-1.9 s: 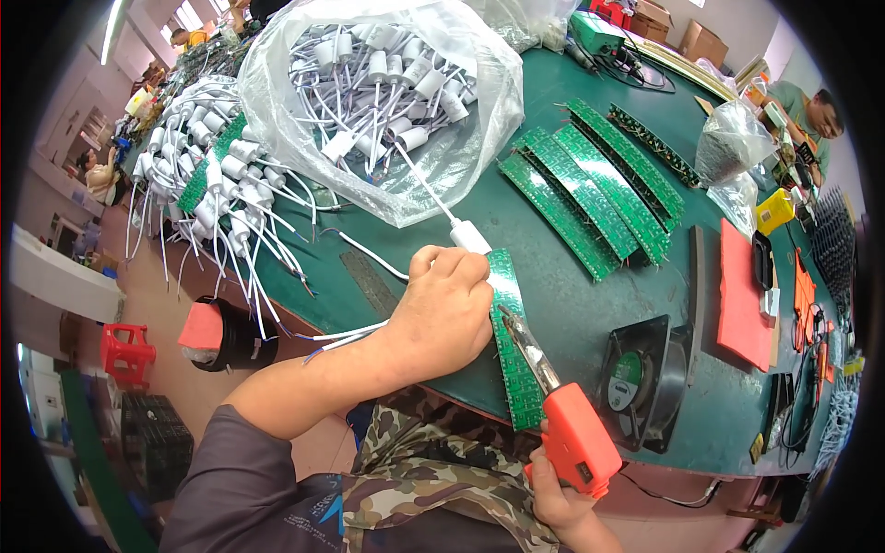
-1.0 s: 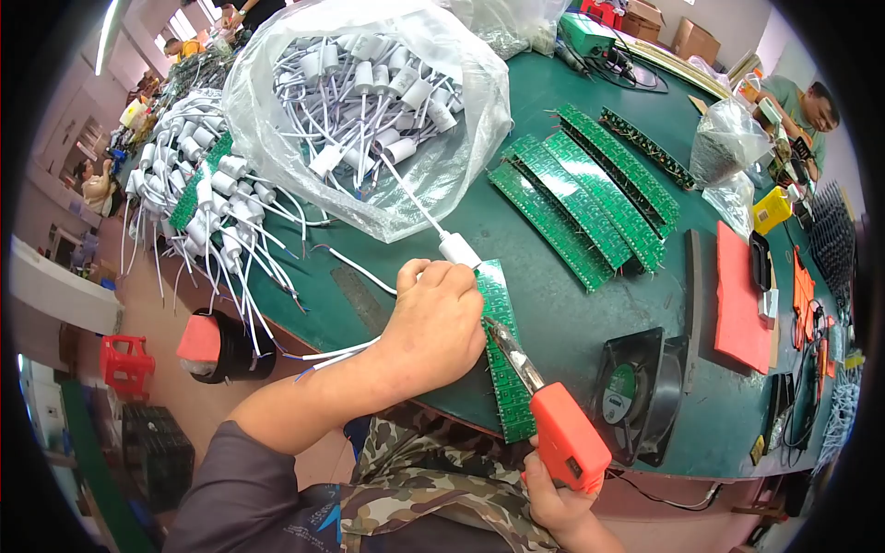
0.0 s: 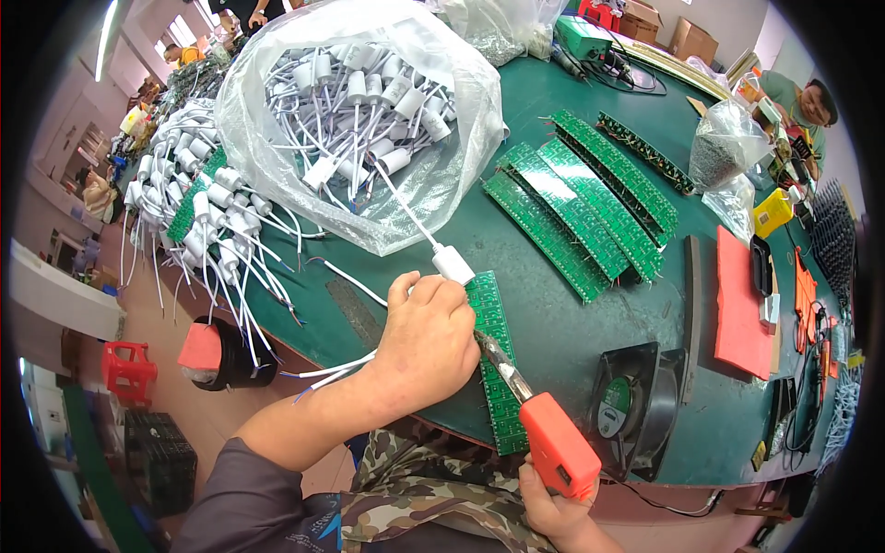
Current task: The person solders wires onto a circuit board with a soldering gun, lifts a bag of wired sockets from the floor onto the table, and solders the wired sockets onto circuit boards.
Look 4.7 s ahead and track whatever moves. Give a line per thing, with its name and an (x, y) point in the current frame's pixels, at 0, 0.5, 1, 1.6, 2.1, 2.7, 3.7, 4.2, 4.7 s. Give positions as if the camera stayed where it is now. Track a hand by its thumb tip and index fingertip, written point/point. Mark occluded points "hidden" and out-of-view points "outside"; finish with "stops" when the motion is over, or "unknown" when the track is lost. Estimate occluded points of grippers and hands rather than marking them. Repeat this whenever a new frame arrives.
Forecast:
orange soldering gun: (549, 427) (555, 436) (552, 434) (553, 438) (556, 440) (554, 436) (548, 430) (562, 441) (565, 443)
left hand: (462, 334)/(462, 325) (461, 334)/(461, 326) (462, 333)/(461, 327) (460, 334)/(459, 329) (456, 353)/(468, 325) stops
right hand: (516, 473)/(534, 445) (528, 477)/(541, 452) (527, 475)/(538, 453) (527, 475)/(542, 450) (530, 480)/(540, 455) (520, 481)/(540, 454) (514, 478)/(546, 443) (528, 482)/(540, 456) (534, 484)/(546, 453)

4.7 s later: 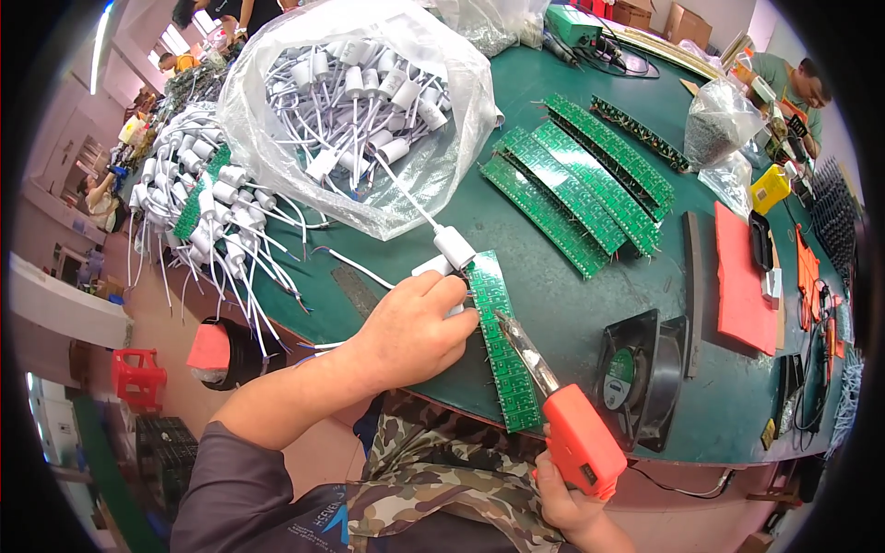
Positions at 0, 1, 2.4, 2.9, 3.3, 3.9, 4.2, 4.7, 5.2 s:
orange soldering gun: (573, 420) (582, 429) (607, 450) (599, 447) (606, 442) (594, 461) (595, 461) (594, 453) (579, 431)
white wired socket: (456, 310) (454, 319) (463, 286) stops
white wired socket: hidden hidden hidden (418, 83) (410, 38) (446, 325) (454, 329) hidden hidden
left hand: (454, 334)/(467, 318) (440, 338)/(457, 307) (371, 124)/(379, 115) (427, 112)/(422, 96) (424, 56)/(417, 31) (462, 346)/(460, 337) (462, 347)/(459, 340) (470, 333)/(466, 327) (473, 330)/(465, 328)
right hand: (543, 464)/(553, 431) (551, 471)/(565, 438) (556, 484)/(547, 480) (555, 480)/(551, 461) (556, 479)/(553, 455) (545, 487)/(541, 476) (545, 488)/(541, 477) (556, 491)/(568, 454) (547, 472)/(556, 442)

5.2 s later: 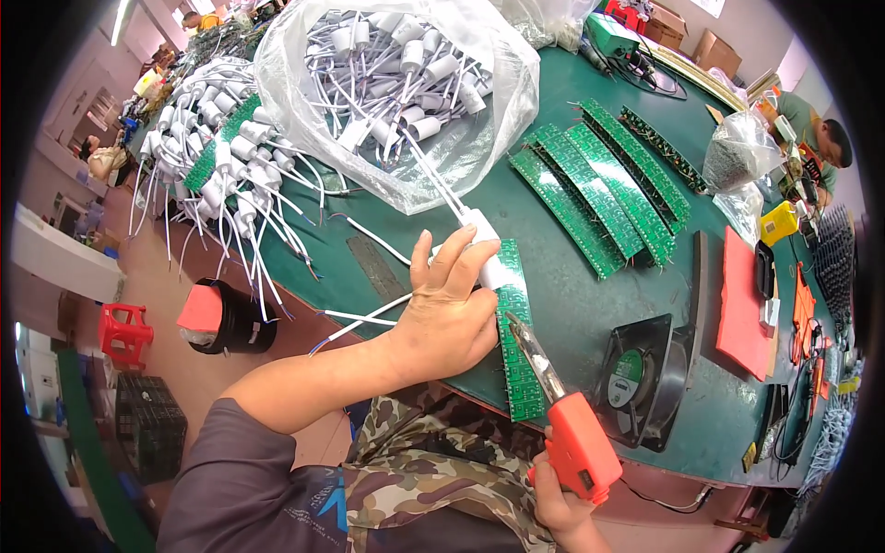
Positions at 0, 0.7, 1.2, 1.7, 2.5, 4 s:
orange soldering gun: (577, 429) (571, 420) (569, 421) (569, 420) (574, 415) (606, 424)

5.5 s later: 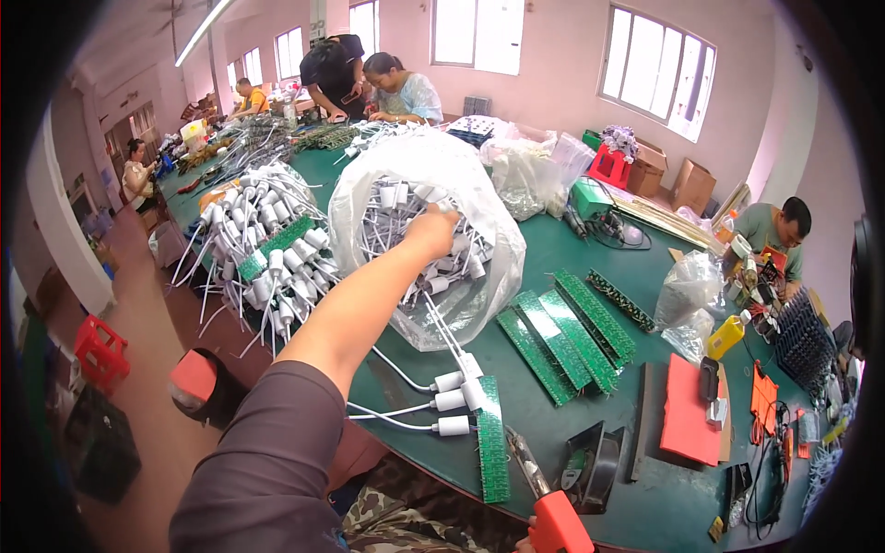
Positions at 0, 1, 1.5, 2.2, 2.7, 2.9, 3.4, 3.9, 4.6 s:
white wired socket: (447, 207) hidden hidden hidden hidden hidden hidden (457, 435) (460, 431)
left hand: (449, 236)/(452, 215) (458, 441)/(472, 430) (460, 443)/(472, 434) (464, 444)/(471, 439) (468, 441)/(472, 436) (467, 442)/(474, 435) (451, 449)/(466, 435) (452, 453)/(470, 440) (462, 448)/(473, 435)
right hand: (520, 545)/(540, 519) outside/(527, 533) outside/(534, 535) outside/(525, 531) outside/(521, 533) outside/(524, 527) outside/(516, 542) outside/(523, 527) outside/(523, 536)

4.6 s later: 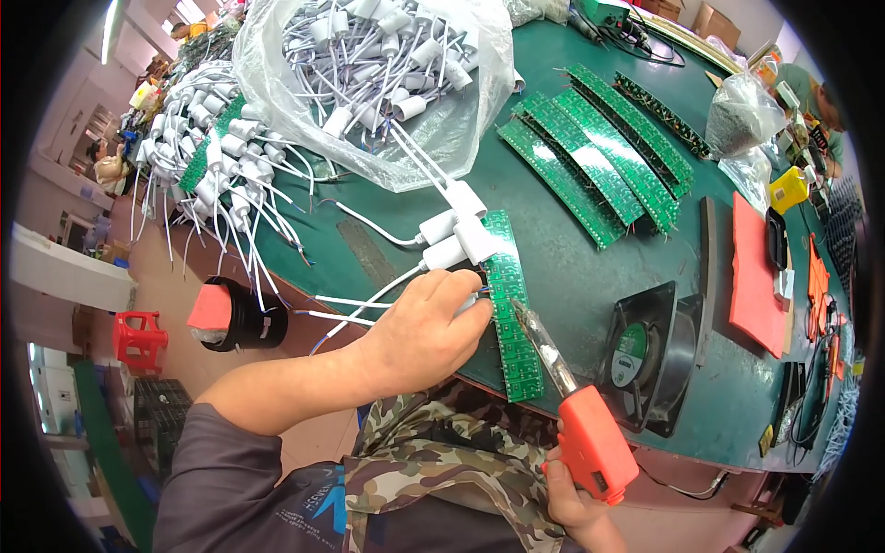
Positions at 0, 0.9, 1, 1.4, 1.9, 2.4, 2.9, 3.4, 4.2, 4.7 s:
orange soldering gun: (589, 423) (587, 425) (587, 425) (585, 422) (584, 421) (577, 423) (571, 424) (579, 425) (579, 418) (574, 412)
right hand: (549, 467)/(561, 440) (540, 470)/(549, 451) (540, 470)/(549, 451) (539, 467)/(548, 447) (539, 469)/(549, 446) (536, 470)/(548, 450) (530, 473)/(552, 441) (534, 473)/(545, 459) (536, 466)/(550, 441) (536, 462)/(553, 432)

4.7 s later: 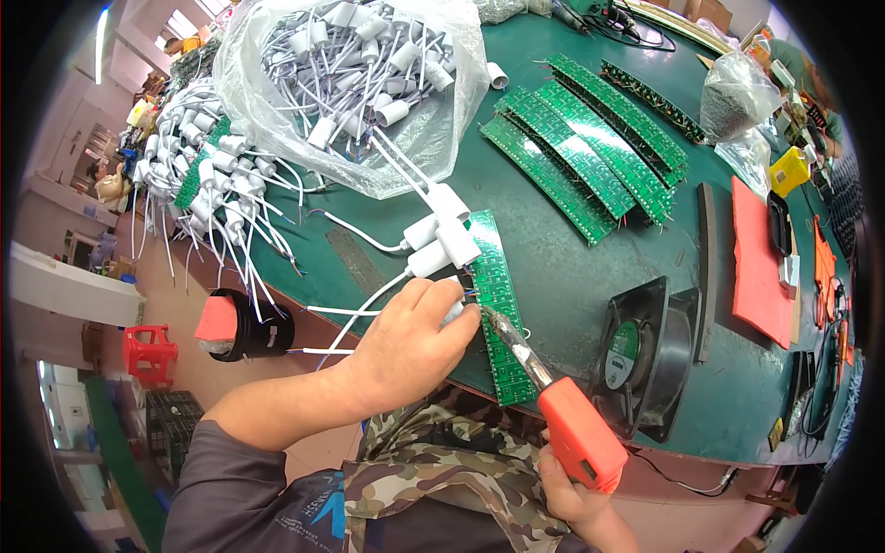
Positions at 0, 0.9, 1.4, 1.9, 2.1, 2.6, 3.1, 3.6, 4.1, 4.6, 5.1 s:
orange soldering gun: (571, 413) (580, 423) (569, 414) (567, 413) (568, 412) (572, 421) (572, 418) (578, 420) (585, 431) (594, 439) (612, 447)
left hand: (454, 335)/(471, 311) (453, 334)/(470, 310) (454, 334)/(469, 310) (455, 335)/(470, 311) (453, 333)/(472, 312) (452, 332)/(471, 311) (452, 333)/(471, 310) (455, 333)/(470, 311) (455, 331)/(470, 309) (442, 339)/(452, 305) (436, 326)/(446, 301)
right hand: (533, 465)/(550, 435) (537, 475)/(547, 451) (535, 463)/(557, 434) (532, 464)/(560, 426) (529, 465)/(556, 429) (535, 469)/(558, 433) (536, 465)/(558, 431) (538, 467)/(557, 435) (539, 479)/(550, 457) (558, 481)/(573, 444) (559, 482)/(569, 447)

